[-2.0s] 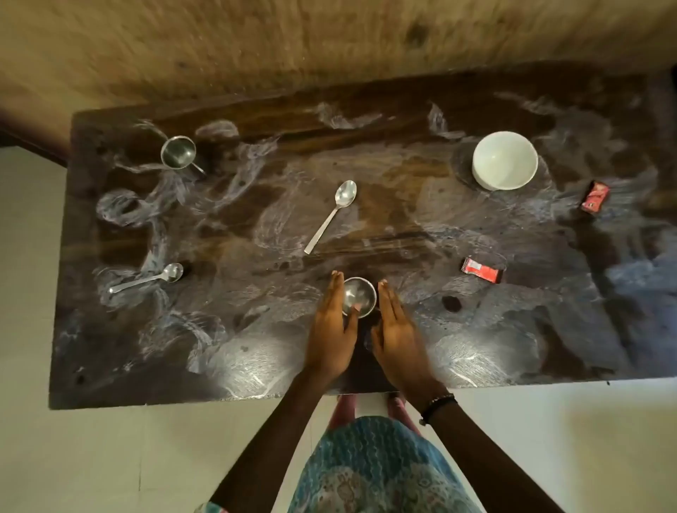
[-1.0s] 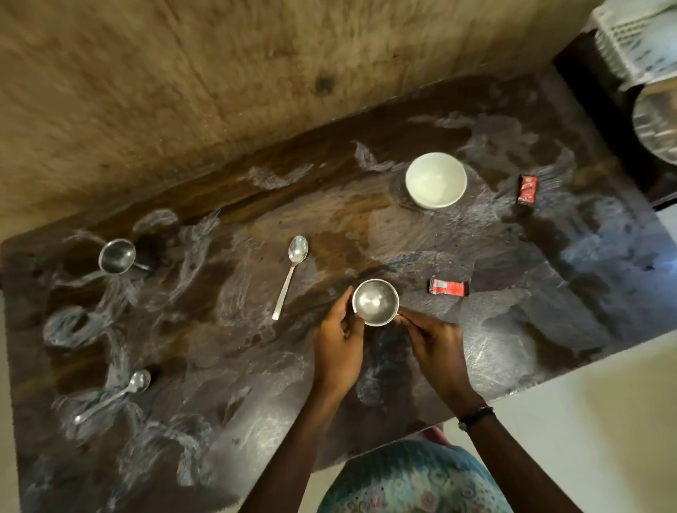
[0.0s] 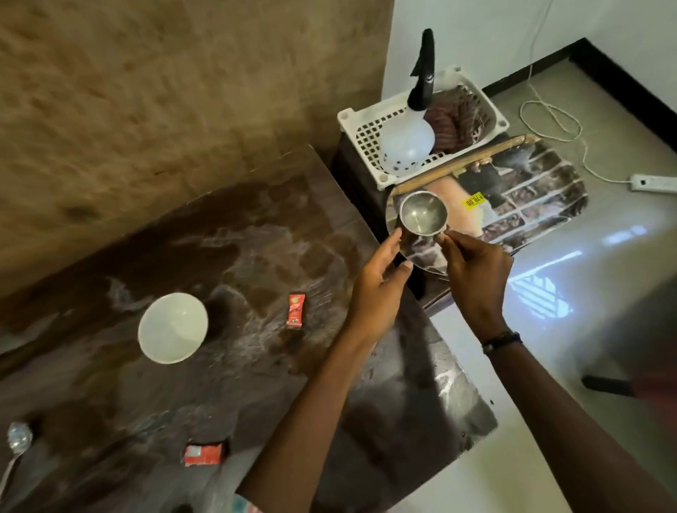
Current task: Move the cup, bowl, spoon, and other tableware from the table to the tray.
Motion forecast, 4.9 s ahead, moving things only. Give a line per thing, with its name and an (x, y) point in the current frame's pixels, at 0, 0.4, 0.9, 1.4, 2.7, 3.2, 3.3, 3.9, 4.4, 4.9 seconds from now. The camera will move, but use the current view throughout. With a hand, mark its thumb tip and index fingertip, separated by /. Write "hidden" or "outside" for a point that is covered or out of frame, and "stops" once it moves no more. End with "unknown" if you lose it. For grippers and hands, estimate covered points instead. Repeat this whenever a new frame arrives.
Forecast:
small steel cup: (423, 215) (433, 203) stops
small steel cup: outside outside outside outside outside outside outside (283, 304) (505, 195) (475, 184)
left hand: (408, 263)/(400, 228) (409, 254)/(400, 223) (355, 276)/(351, 245) (120, 404)/(116, 371) outside outside outside (268, 335)/(258, 290) (429, 266)/(416, 219) (415, 258)/(402, 219)
right hand: (443, 234)/(444, 230) (450, 220)/(447, 223) (429, 246)/(431, 236) (146, 369)/(146, 348) outside outside outside (297, 334)/(305, 325) (499, 222)/(512, 227) (473, 204)/(483, 209)

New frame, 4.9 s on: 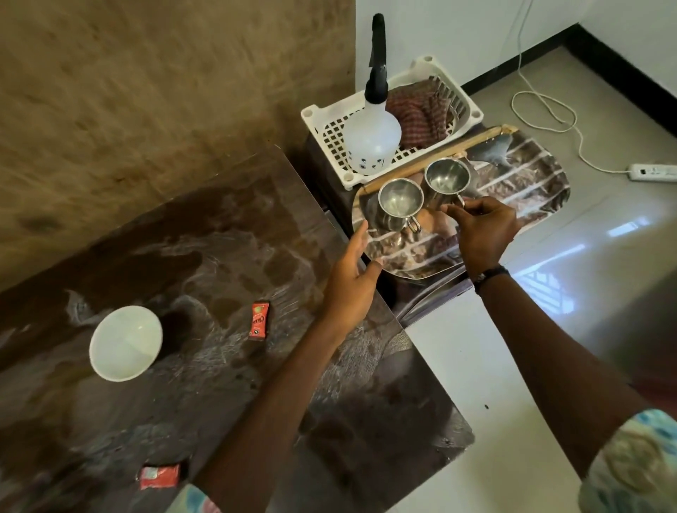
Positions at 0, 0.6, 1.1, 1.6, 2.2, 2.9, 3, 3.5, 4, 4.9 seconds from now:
white bowl: (126, 344) (126, 344) (126, 344) (137, 346) (401, 259) (499, 170) (499, 162) (496, 157) stops
red candy packet: (259, 319) (259, 319) (259, 319) (259, 319) (259, 319) (259, 319) (259, 319) (259, 319) (250, 327) (203, 426)
left hand: (378, 261)/(365, 219) (320, 311)/(316, 273) (123, 395)/(102, 359) (110, 382)/(89, 350) (342, 331)/(335, 289) (413, 266)/(406, 228) (408, 262)/(402, 225) (369, 288)/(364, 252) (214, 394)/(212, 360) (153, 478)/(164, 458)
right hand: (444, 201)/(456, 206) (417, 282)/(426, 273) (178, 355)/(180, 340) (165, 352)/(171, 340) (423, 290)/(416, 277) (509, 197)/(505, 199) (508, 189)/(503, 189) (472, 237)/(467, 234) (250, 344)/(238, 314) (193, 438)/(184, 422)

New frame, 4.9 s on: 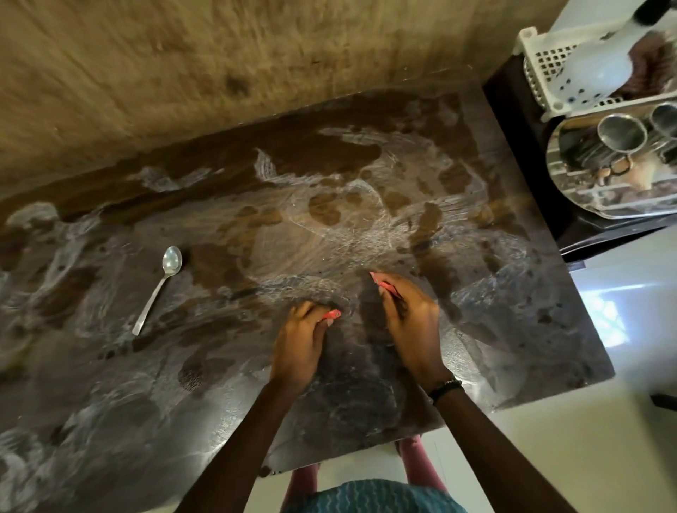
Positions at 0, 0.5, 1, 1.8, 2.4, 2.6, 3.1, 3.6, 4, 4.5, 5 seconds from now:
red candy packet: (385, 283) (523, 254) (674, 214) (619, 179) (623, 183) stops
red candy packet: (330, 314) (486, 248) (614, 210) (603, 188) stops
steel spoon: (158, 288) (158, 288) (158, 288) (158, 288) (158, 288) (158, 288) (158, 288) (136, 316) (98, 351) (74, 373) (138, 353)
steel spoon: hidden hidden hidden hidden hidden hidden outside outside outside (38, 384) (120, 359)
left hand: (327, 316)/(332, 306) (495, 255)/(491, 249) (620, 208)/(613, 214) (611, 187)/(612, 193) (427, 221)/(439, 227) (304, 260)/(316, 264) (99, 310)/(110, 311) outside/(11, 357) outside (41, 340)/(57, 335) (122, 306)/(148, 305)
right hand: (386, 287)/(379, 273) (529, 257)/(533, 248) outside (639, 204)/(636, 181) (496, 239)/(486, 204) (375, 262)/(360, 231) (182, 262)/(188, 249) (136, 281)/(139, 277) (95, 314)/(97, 308) (70, 329)/(69, 318) (133, 303)/(127, 295)

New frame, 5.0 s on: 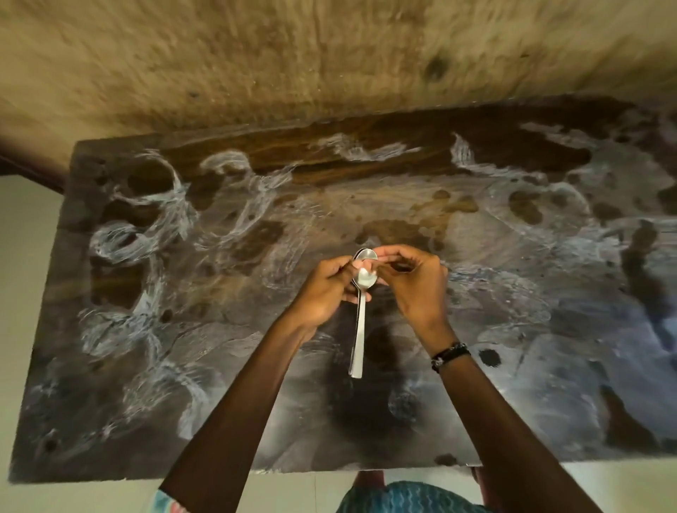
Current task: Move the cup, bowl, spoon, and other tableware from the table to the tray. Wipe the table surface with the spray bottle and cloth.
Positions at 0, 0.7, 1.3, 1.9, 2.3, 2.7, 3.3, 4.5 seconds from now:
steel spoon: (361, 312) outside outside outside outside outside stops
steel spoon: (358, 314) outside outside outside outside outside stops
left hand: (359, 262)/(370, 267) (667, 222)/(668, 227) outside outside outside outside outside outside
right hand: (369, 262)/(370, 252) outside outside outside outside outside outside outside

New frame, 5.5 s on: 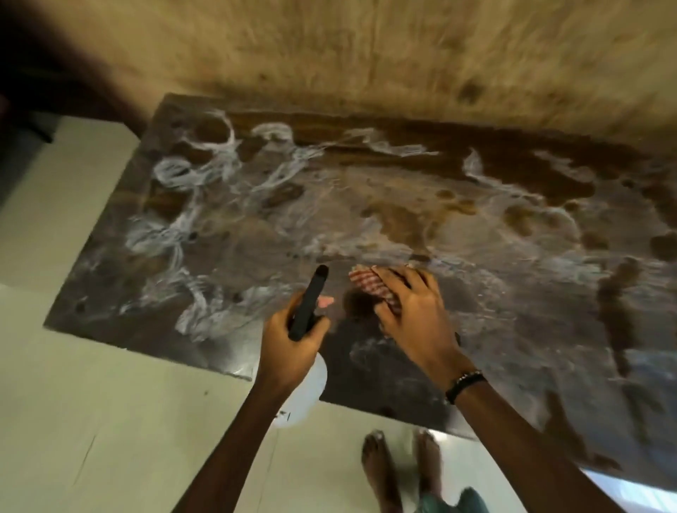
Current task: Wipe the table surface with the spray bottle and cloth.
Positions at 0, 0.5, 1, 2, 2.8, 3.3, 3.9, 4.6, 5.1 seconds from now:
white spray bottle with black nozzle: (296, 365) (196, 354) (91, 393) outside outside outside outside (40, 318) (25, 314)
red checkered cloth: (379, 286) (266, 271) (187, 280) (129, 294) (66, 298) (81, 282) (114, 279) (172, 284) (172, 259)
left hand: (323, 316)/(330, 298) (215, 308)/(220, 294) (126, 332)/(116, 337) (53, 339)/(33, 357) (5, 315)/outside (2, 300)/(13, 309) (34, 279)/(38, 290) (89, 261)/(87, 272) (73, 252)/(72, 261)
right hand: (380, 302)/(382, 267) (262, 285)/(267, 255) (178, 293)/(184, 262) (111, 312)/(124, 278) (48, 327)/(50, 310) (60, 309)/(68, 291) (86, 310)/(95, 290) (152, 303)/(162, 277) (153, 276)/(161, 252)

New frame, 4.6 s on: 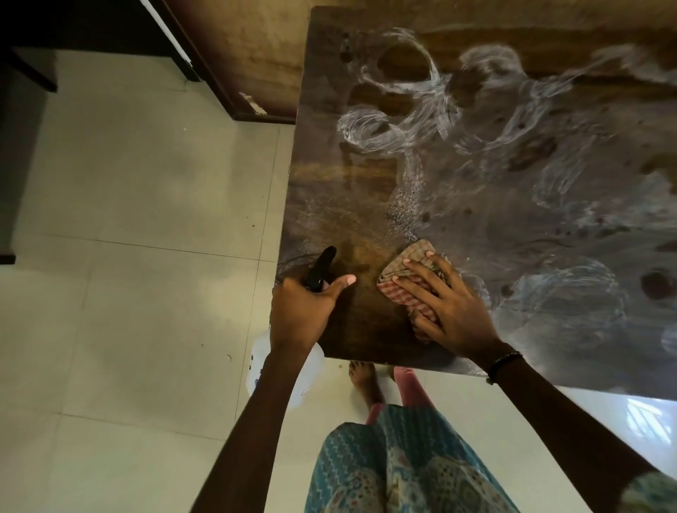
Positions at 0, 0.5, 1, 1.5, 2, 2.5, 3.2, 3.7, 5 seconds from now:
white spray bottle with black nozzle: (290, 347) (272, 344) (271, 333) (286, 322) (329, 262) (319, 256) (262, 244) (242, 221) (314, 153)
red checkered cloth: (415, 283) (403, 251) (312, 252) (327, 189) (412, 182) (410, 181) (383, 128) (361, 169) (411, 102)
left hand: (349, 273)/(327, 283) (320, 263)/(300, 271) (321, 251)/(304, 253) (335, 240)/(313, 258) (379, 194)/(353, 206) (368, 176)/(330, 192) (310, 168)/(293, 179) (295, 145)/(281, 155) (364, 78)/(335, 94)
right hand: (410, 311)/(402, 276) (402, 278)/(390, 245) (314, 294)/(298, 271) (324, 221)/(311, 193) (410, 210)/(397, 184) (407, 209)/(396, 183) (375, 152)/(373, 122) (364, 199)/(350, 172) (403, 124)/(400, 100)

